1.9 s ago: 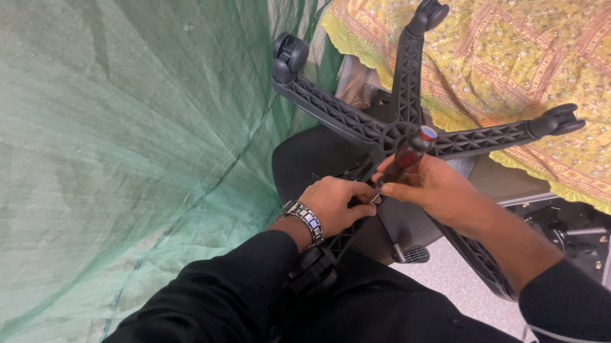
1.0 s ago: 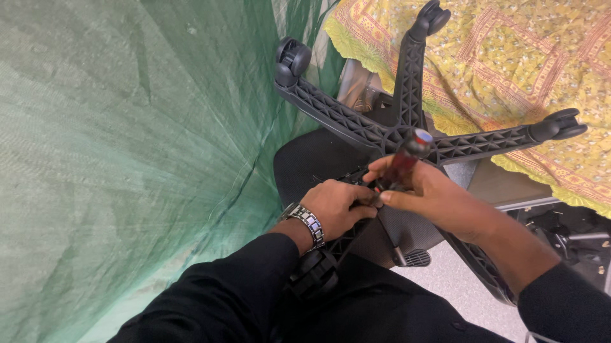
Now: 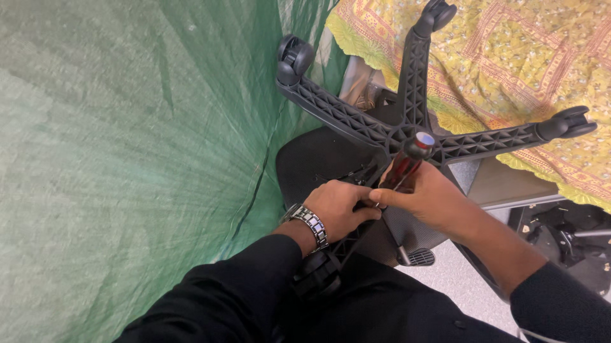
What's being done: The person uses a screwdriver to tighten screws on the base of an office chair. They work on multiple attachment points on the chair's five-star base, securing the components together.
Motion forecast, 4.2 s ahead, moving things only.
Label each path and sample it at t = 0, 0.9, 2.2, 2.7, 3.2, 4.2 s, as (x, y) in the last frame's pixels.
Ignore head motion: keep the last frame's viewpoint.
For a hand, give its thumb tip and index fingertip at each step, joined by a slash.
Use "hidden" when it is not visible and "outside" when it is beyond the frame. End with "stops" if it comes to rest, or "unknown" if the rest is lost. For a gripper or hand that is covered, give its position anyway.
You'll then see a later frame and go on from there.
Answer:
red and black screwdriver: (402, 170) (407, 167) (430, 175) (477, 157) (469, 149) (443, 136)
left hand: (379, 212)/(377, 205) (377, 212)/(377, 206) (377, 209)/(381, 197) (386, 194)/(390, 179) (404, 171)/(408, 156) (408, 167)/(409, 151)
right hand: (376, 196)/(383, 186) (394, 193)/(382, 173) (405, 185)/(410, 183) (462, 157)/(461, 156) (441, 151)/(444, 147) (421, 159)/(420, 153)

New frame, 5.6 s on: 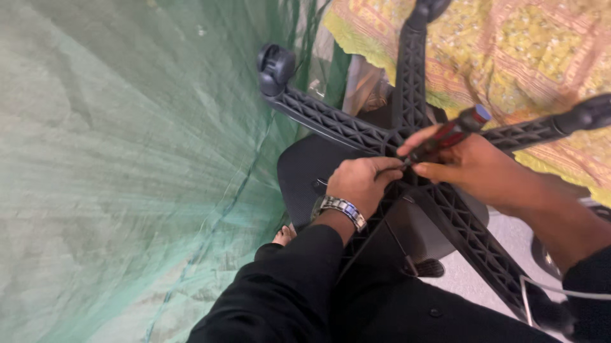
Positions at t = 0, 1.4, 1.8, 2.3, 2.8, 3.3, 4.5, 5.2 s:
right hand: (416, 173)/(406, 159) (413, 165)/(403, 153) (413, 164)/(399, 150) (407, 165)/(401, 158) stops

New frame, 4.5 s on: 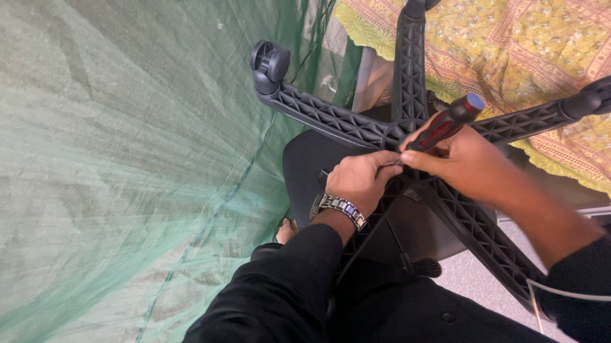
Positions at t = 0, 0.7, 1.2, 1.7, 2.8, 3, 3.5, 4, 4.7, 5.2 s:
right hand: (408, 159)/(410, 149) (406, 156)/(413, 151) (405, 163)/(411, 155) (413, 155)/(405, 142) (402, 158)/(402, 153) (405, 159)/(396, 146) (402, 162)/(406, 156) (402, 160)/(412, 155) (401, 162)/(409, 157) (399, 161)/(403, 152)

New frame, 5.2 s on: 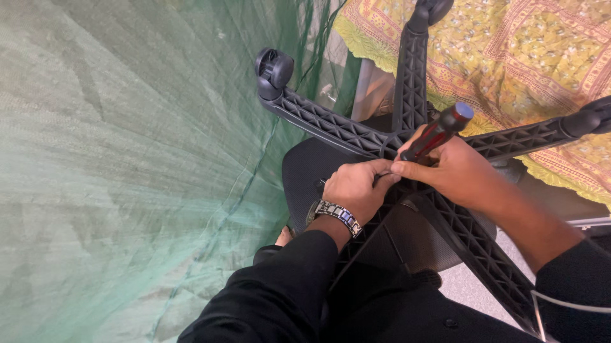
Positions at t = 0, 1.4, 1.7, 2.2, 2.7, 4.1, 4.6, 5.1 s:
right hand: (397, 169)/(401, 159) (406, 169)/(400, 155) (397, 168)/(402, 162) (403, 165)/(398, 151) (406, 165)/(398, 155) (400, 164)/(398, 158) (408, 162)/(396, 148) (409, 157)/(400, 151)

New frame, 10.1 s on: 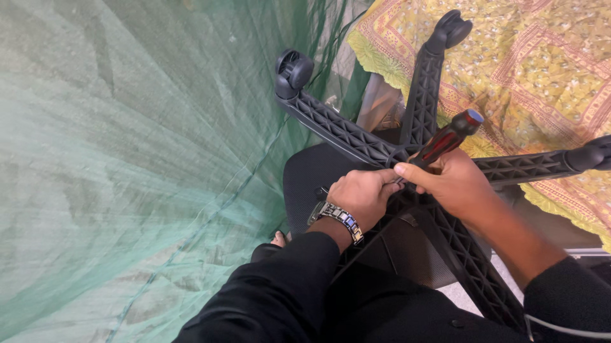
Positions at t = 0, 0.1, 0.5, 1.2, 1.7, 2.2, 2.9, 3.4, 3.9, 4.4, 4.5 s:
right hand: (401, 171)/(408, 177) (407, 171)/(407, 166) (399, 168)/(405, 170) (414, 170)/(406, 165) (401, 172)/(403, 169) (402, 169)/(408, 174) (415, 175)/(406, 162) (411, 173)/(405, 167) (411, 170)/(404, 165) (410, 170)/(401, 164) (401, 168)/(407, 169)

